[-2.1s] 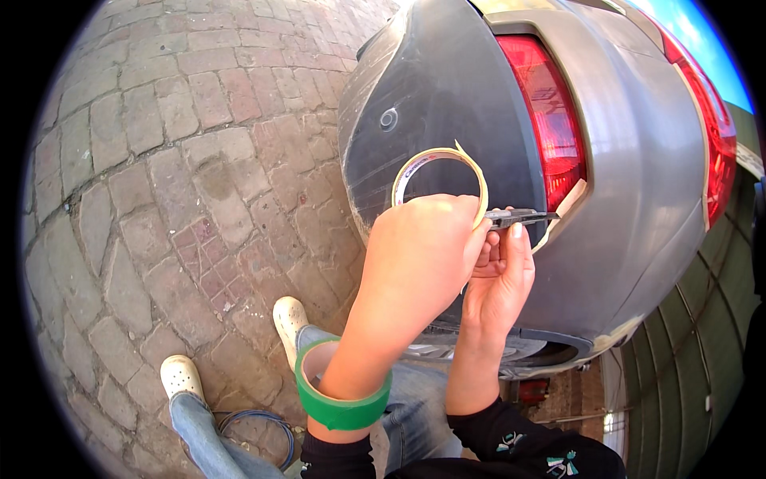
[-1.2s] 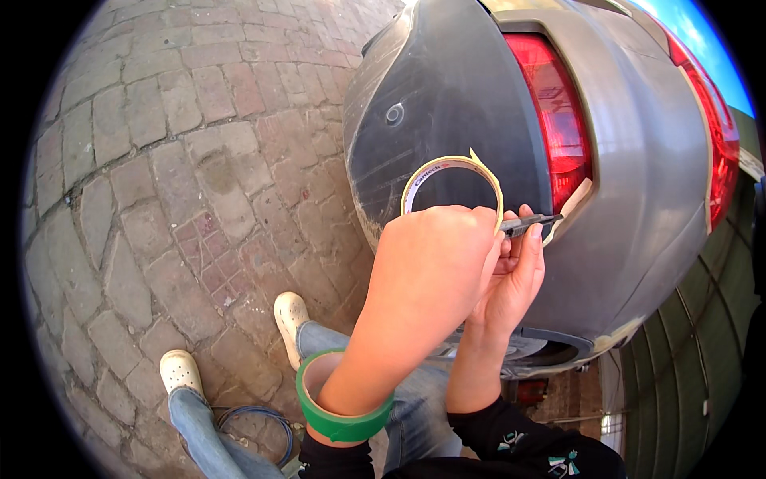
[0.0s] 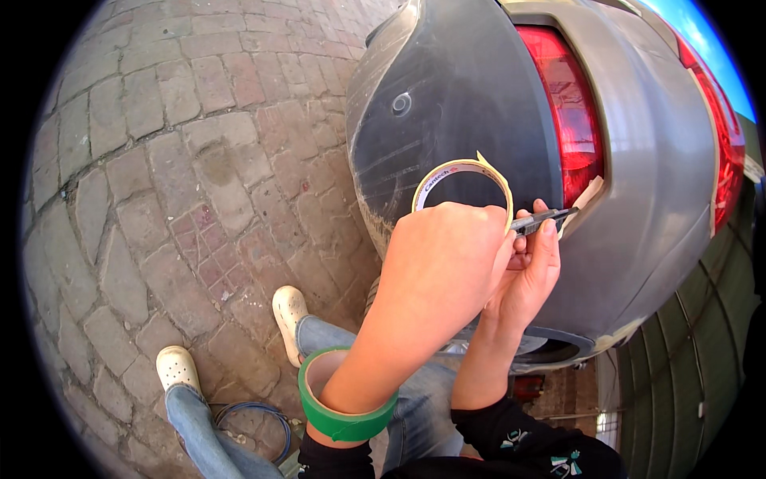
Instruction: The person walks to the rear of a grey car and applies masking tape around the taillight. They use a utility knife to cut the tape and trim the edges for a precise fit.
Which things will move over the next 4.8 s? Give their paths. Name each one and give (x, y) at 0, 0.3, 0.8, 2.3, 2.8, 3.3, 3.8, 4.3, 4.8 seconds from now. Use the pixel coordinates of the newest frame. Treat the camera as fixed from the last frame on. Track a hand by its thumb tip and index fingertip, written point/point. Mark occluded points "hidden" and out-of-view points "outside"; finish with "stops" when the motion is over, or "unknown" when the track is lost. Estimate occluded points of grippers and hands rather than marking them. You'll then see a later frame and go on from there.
beige masking tape roll: (463, 195) (465, 195) (461, 194) (472, 197) (492, 203) (497, 212) (493, 212) (494, 219) (409, 244)
grey utility knife: (528, 223) (528, 224) (525, 224) (533, 232) (549, 233) (551, 236) (549, 235) (552, 243) (512, 256)
left hand: (507, 236)/(478, 247) (504, 239)/(478, 247) (502, 237)/(476, 244) (506, 248)/(489, 253) (521, 254)/(512, 255) (531, 258)/(531, 251) (529, 258)/(527, 251) (524, 270)/(532, 255) (461, 290)/(485, 258)
right hand: (555, 224)/(538, 204) (553, 225)/(537, 207) (549, 226)/(533, 209) (548, 234)/(529, 221) (549, 242)/(531, 230) (549, 249)/(526, 236) (541, 250)/(520, 238) (548, 254)/(529, 242) (502, 276)/(518, 266)

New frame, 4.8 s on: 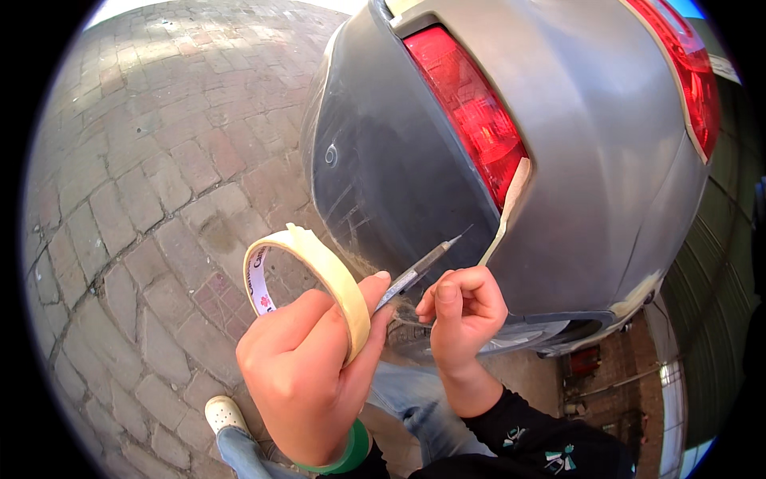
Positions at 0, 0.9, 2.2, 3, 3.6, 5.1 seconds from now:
beige masking tape roll: (306, 291) (317, 311) (374, 265) (381, 270) hidden (414, 216)
grey utility knife: (407, 278) (426, 273) (447, 261) (451, 263) hidden (438, 207)
left hand: (370, 315)/(369, 288) (420, 309)/(401, 291) (454, 280)/(438, 263) (461, 279)/(446, 262) unknown
right hand: (430, 290)/(447, 276) (455, 290)/(446, 269) (490, 245)/(462, 225) (493, 242)/(463, 226) unknown

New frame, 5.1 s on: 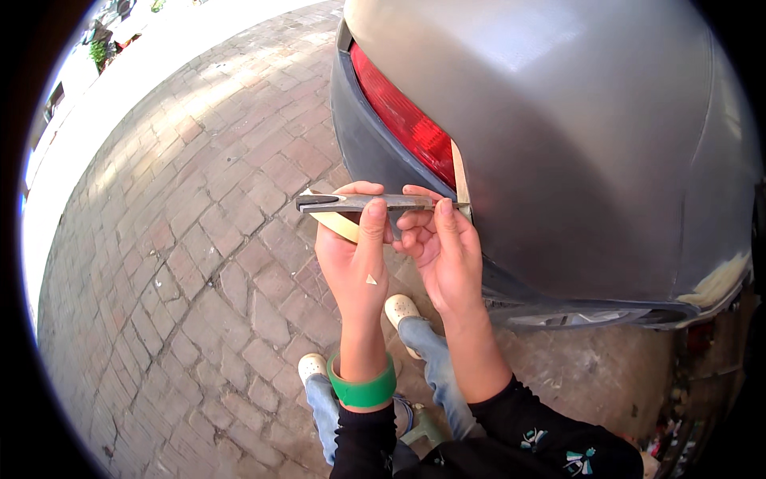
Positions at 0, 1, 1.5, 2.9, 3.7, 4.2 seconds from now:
beige masking tape roll: (336, 222) (343, 213) (348, 217) (351, 235) (348, 247) (342, 243)
left hand: (379, 199)/(375, 191) (389, 187)/(384, 180) (401, 194)/(393, 186) (405, 210)/(394, 198) (398, 218)/(383, 201) (387, 215)/(375, 197)

